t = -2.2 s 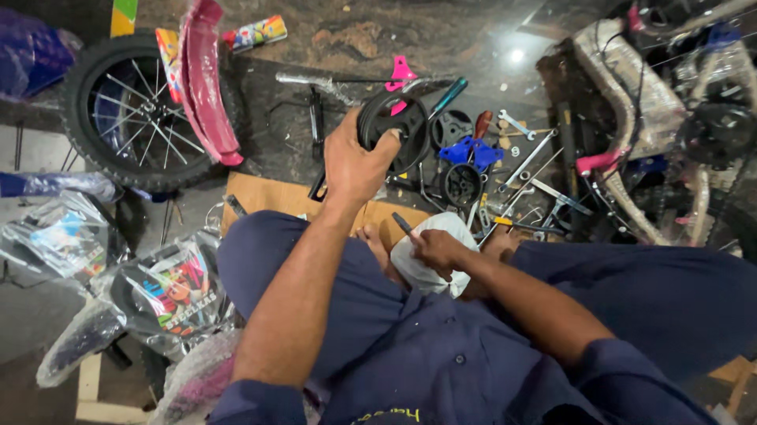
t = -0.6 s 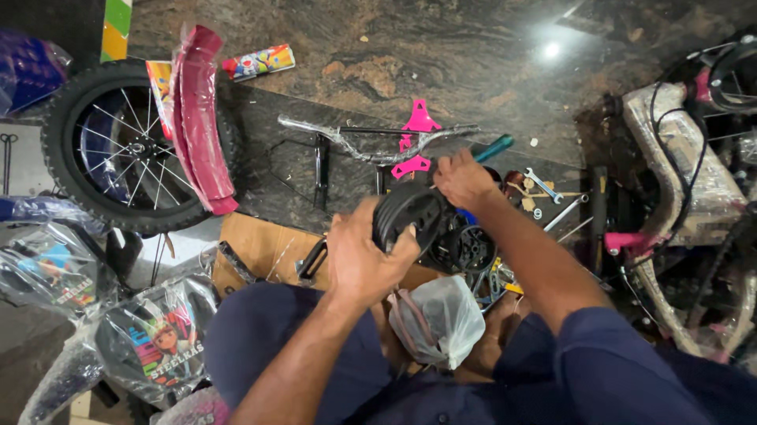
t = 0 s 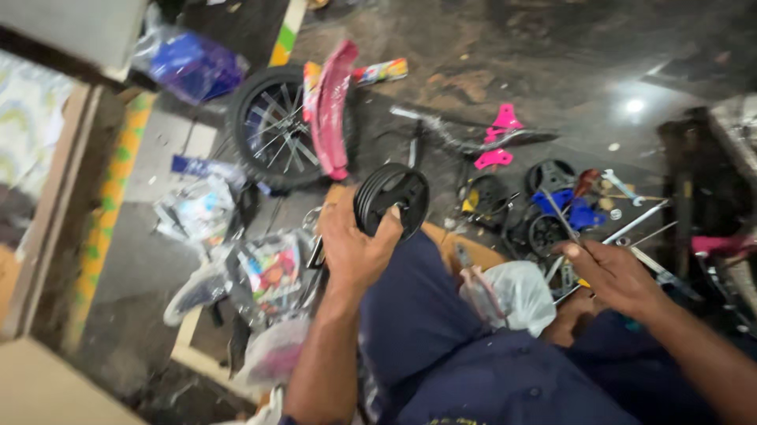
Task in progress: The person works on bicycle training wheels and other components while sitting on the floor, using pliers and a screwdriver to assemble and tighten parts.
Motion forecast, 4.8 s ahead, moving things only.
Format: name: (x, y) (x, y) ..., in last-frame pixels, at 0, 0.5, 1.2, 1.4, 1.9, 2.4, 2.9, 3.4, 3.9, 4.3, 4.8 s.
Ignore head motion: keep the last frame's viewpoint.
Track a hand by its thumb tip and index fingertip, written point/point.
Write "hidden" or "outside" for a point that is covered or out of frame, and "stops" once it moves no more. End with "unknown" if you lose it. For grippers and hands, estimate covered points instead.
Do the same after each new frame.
black training wheel with bracket: (392, 202) (397, 220) (398, 227) (398, 227) (403, 228) (402, 224) (402, 223) (402, 231) (410, 247) (417, 244) (403, 228)
long screwdriver with teal handle: (603, 269) (550, 282) (582, 248) (585, 262) (600, 247) (601, 255) (597, 257) (572, 275) hidden hidden hidden
left hand: (398, 209)/(377, 187) (402, 230)/(379, 208) (405, 236)/(382, 216) (404, 237)/(382, 217) (410, 236)/(384, 215) (409, 235)/(382, 220) (408, 234)/(377, 214) (408, 242)/(382, 216) (416, 255)/(396, 224) (417, 255)/(403, 218) (406, 240)/(382, 216)
right hand: (568, 252)/(561, 247) (477, 252)/(468, 223) (448, 243)/(456, 238) (445, 245)/(454, 239) (447, 243)/(465, 243) (456, 239)/(458, 227) (452, 227)/(454, 222) (437, 247)/(450, 242) (427, 224)/(455, 271) (420, 231)/(448, 262) (452, 239)/(451, 240)

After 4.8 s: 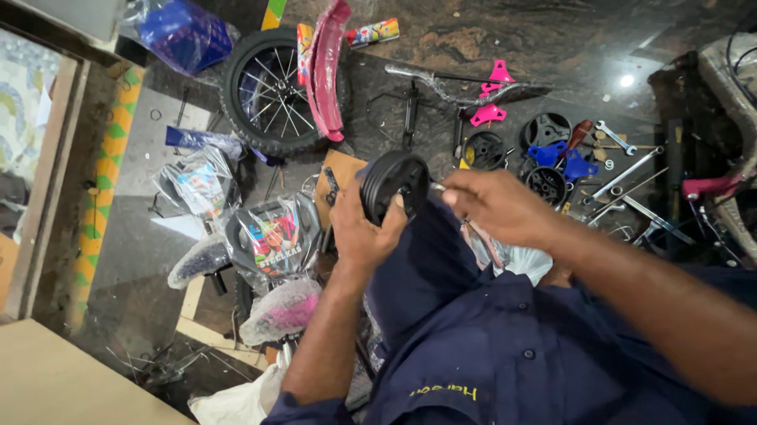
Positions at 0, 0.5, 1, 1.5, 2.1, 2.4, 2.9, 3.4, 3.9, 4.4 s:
black training wheel with bracket: (395, 188) (367, 179) (447, 88) (462, 91) (487, 85) (488, 88) (493, 95) (496, 103) (490, 106) (492, 113)
pliers with pink handles: (478, 238) (478, 238) (462, 232) (469, 211) (572, 172) (570, 156) (568, 154) (589, 135) (622, 131) (615, 145)
left hand: (399, 200)/(374, 178) (367, 182)/(342, 154) (403, 84)/(408, 67) (432, 94)/(446, 68) (470, 87)/(470, 61) (476, 88)/(471, 63) (484, 93)/(479, 68) (499, 114)/(488, 82) (486, 102)/(476, 77) (495, 113)/(474, 99)
right hand: (445, 193)/(443, 197) (465, 178)/(465, 171) (475, 251)/(480, 244) (458, 229)/(465, 231) (529, 220)/(521, 173) (541, 198)/(541, 156) (527, 207)/(535, 152) (560, 198)/(554, 138) (567, 176)/(562, 139) (562, 181)/(573, 160)

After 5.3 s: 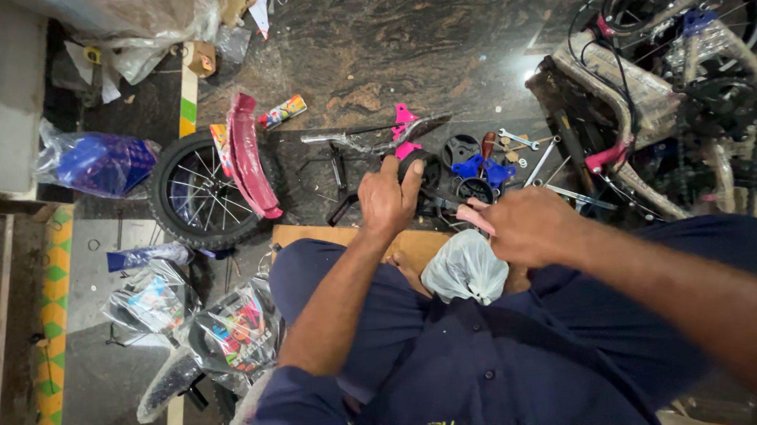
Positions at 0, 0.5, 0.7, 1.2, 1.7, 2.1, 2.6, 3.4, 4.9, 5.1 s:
black training wheel with bracket: (419, 179) (426, 206) (430, 215) (427, 226) (428, 233) (433, 225) (431, 224) (428, 228) (427, 209) (428, 209)
pliers with pink handles: (466, 211) (495, 236) (502, 234) (473, 219) (466, 230) (484, 230) (487, 223) (468, 225) (480, 214) (475, 215)
left hand: (419, 167)/(403, 167) (427, 177)/(414, 181) (425, 180)/(419, 192) (430, 187)/(420, 210) (434, 196)/(425, 216) (435, 191)/(424, 206) (430, 187)/(423, 203) (430, 190)/(419, 207) (423, 179)/(407, 191) (423, 178)/(406, 191)
right hand: (483, 227)/(493, 220) (525, 262)/(519, 251) (524, 270)/(505, 248) (517, 216)/(496, 196) (495, 226)/(465, 204) (530, 246)/(523, 231) (533, 246)/(494, 225) (489, 234)/(492, 203) (515, 240)/(495, 198) (512, 240)/(493, 200)

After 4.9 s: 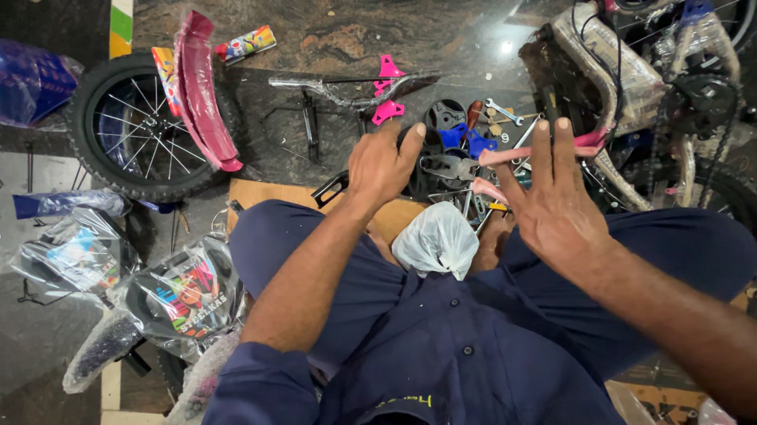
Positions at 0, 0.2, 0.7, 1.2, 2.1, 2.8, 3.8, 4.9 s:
black training wheel with bracket: (420, 163) (420, 162) (423, 169) (425, 173) (424, 177) (428, 146) (429, 134) (433, 146)
pliers with pink handles: (479, 171) (472, 173) (474, 175) (478, 180) (471, 185) (537, 151) (532, 150) (565, 146)
left hand: (421, 128)/(399, 141) (420, 127)/(397, 141) (426, 136)/(402, 152) (428, 137)/(407, 155) (432, 144)/(410, 161) (417, 125)/(410, 128) (429, 136)/(409, 138) (439, 137)/(417, 138)
right hand: (512, 201)/(498, 155) (510, 202)/(496, 157) (493, 193)/(497, 165) (511, 190)/(499, 158) (510, 202)/(506, 174) (531, 206)/(520, 152) (526, 211)/(514, 188) (513, 185)/(526, 166)

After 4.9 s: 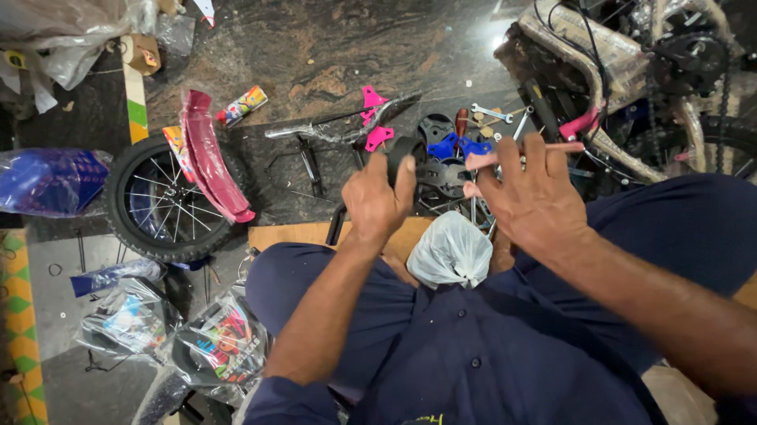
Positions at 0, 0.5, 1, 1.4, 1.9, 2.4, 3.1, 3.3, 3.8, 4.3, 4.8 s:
black training wheel with bracket: (406, 170) (393, 180) (390, 171) (351, 150) (356, 149) (399, 161) (401, 161) (407, 159) (414, 175) (410, 176) (416, 177)
pliers with pink handles: (471, 176) (456, 177) (429, 223) (396, 229) stops
blue three-pointed hub cap: (444, 148) (444, 148) (444, 148) (444, 148) (432, 155) (415, 165) (421, 172) (420, 177) (434, 189) stops
left hand: (409, 160)/(390, 165) (392, 144)/(385, 158) (376, 148)/(380, 158) (318, 135)/(333, 144) (297, 135)/(342, 145) (363, 137)/(374, 151) (380, 153)/(381, 149) (416, 171)/(390, 162) (412, 197)/(399, 159) (417, 202)/(393, 166) (423, 201)/(402, 163)
right hand: (488, 194)/(497, 172) (490, 189)/(484, 161) (439, 242)/(440, 224) (427, 199)/(435, 192) (427, 154)/(426, 143) (427, 158)/(416, 146) (431, 165)/(423, 155) (432, 166)/(434, 150) (449, 191)/(446, 139) (449, 188)/(458, 169) (462, 180)/(456, 133)

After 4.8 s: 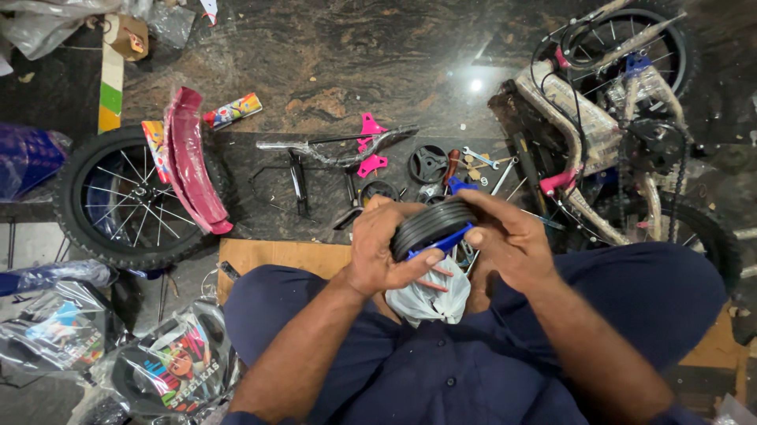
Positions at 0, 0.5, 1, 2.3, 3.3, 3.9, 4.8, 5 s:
black training wheel with bracket: (433, 229) (434, 218) (456, 230) (451, 300) (438, 315) (435, 321) (216, 236) (189, 292)
blue three-pointed hub cap: (440, 244) (437, 237) (458, 239) (452, 309) (440, 318) (439, 328) (233, 235) hidden
left hand: (440, 254)/(423, 214) (430, 232)/(417, 208) (457, 258)/(435, 219) (443, 317)/(433, 281) (449, 333)/(434, 301) (428, 347)/(411, 296) (234, 267)/(197, 240) (188, 311)/(168, 292)
right hand: (475, 237)/(475, 192) (452, 237)/(452, 189) (477, 242)/(483, 204) (480, 300)/(473, 278) (454, 320)/(451, 295) (451, 314)/(444, 288) (440, 222)/(446, 199) (432, 233)/(438, 218)

